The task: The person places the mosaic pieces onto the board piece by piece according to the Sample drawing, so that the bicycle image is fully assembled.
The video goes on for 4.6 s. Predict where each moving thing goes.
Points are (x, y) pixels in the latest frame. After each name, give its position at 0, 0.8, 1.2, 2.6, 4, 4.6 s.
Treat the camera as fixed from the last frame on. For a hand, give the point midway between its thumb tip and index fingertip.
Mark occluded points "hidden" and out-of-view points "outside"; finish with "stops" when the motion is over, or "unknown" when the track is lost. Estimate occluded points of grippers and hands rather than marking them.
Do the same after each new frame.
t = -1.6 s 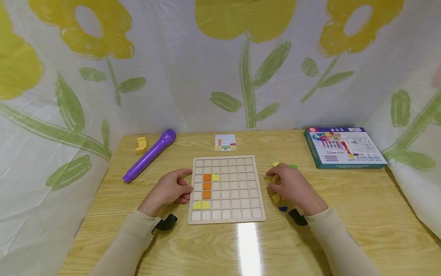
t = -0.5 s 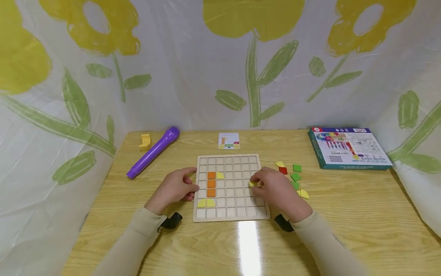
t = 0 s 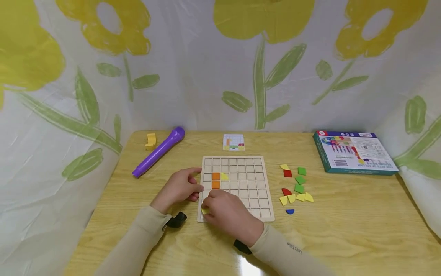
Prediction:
yellow quarter-circle mosaic piece: (291, 199) (291, 199) (291, 199) (291, 199) (289, 199) (235, 202)
right hand: (202, 210) (201, 211) (202, 211) (284, 199) (281, 199) (228, 203)

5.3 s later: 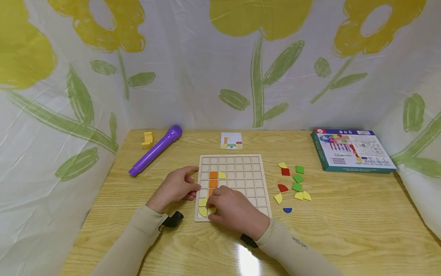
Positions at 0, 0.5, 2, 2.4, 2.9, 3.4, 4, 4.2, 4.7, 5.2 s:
green square mosaic piece: (300, 169) (300, 169) (300, 169) (299, 170) (296, 169) (246, 187) (223, 202) stops
right hand: (206, 212) (208, 211) (292, 168) (291, 169) (287, 168) (241, 186) (217, 201) (216, 201) (216, 200) (255, 182)

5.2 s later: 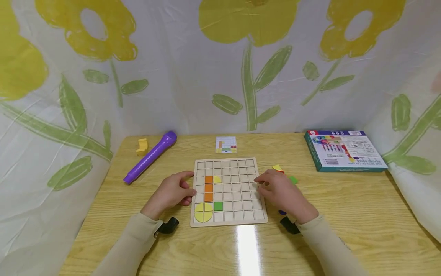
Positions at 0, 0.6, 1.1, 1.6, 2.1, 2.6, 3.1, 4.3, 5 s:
green square mosaic piece: (294, 179) (292, 180) (293, 180) (294, 179) (294, 179) (272, 184) (231, 201) (228, 205) (228, 206)
right hand: (250, 185) (282, 178) (284, 177) (287, 178) (287, 179) (265, 184) (226, 200) (222, 204) (268, 190)

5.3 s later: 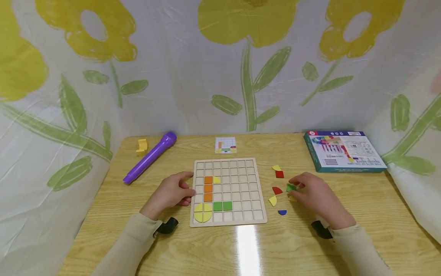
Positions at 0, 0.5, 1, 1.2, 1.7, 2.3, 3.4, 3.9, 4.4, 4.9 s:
green square mosaic piece: (291, 189) (291, 187) (291, 186) (291, 186) (278, 186) (241, 201) (237, 205) stops
right hand: (282, 188) (282, 188) (284, 187) (283, 186) (271, 187) (237, 201) (232, 205) (231, 205) (255, 193) (268, 191)

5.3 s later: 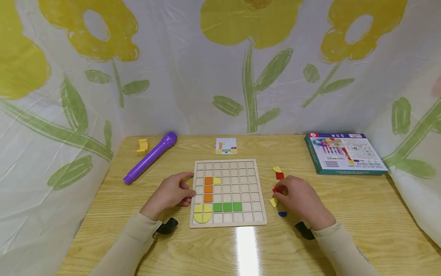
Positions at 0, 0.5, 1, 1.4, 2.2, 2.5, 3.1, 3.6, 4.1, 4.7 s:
red quarter-circle mosaic piece: (276, 191) (277, 189) (278, 189) (273, 189) (247, 195) stops
right hand: (269, 193) (271, 191) (272, 191) (266, 190) (241, 196) (240, 196) (240, 197) (240, 196) (268, 175) (274, 177)

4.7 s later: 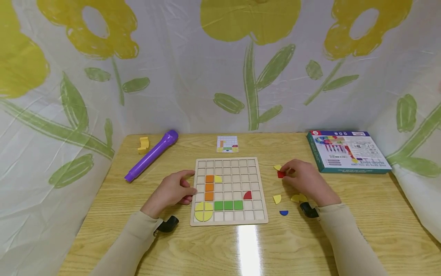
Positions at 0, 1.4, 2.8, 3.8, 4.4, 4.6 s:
red square mosaic piece: (281, 174) (263, 185) (256, 194) stops
right hand: (275, 175) (255, 186) (250, 193) (292, 194) (287, 196) (283, 195)

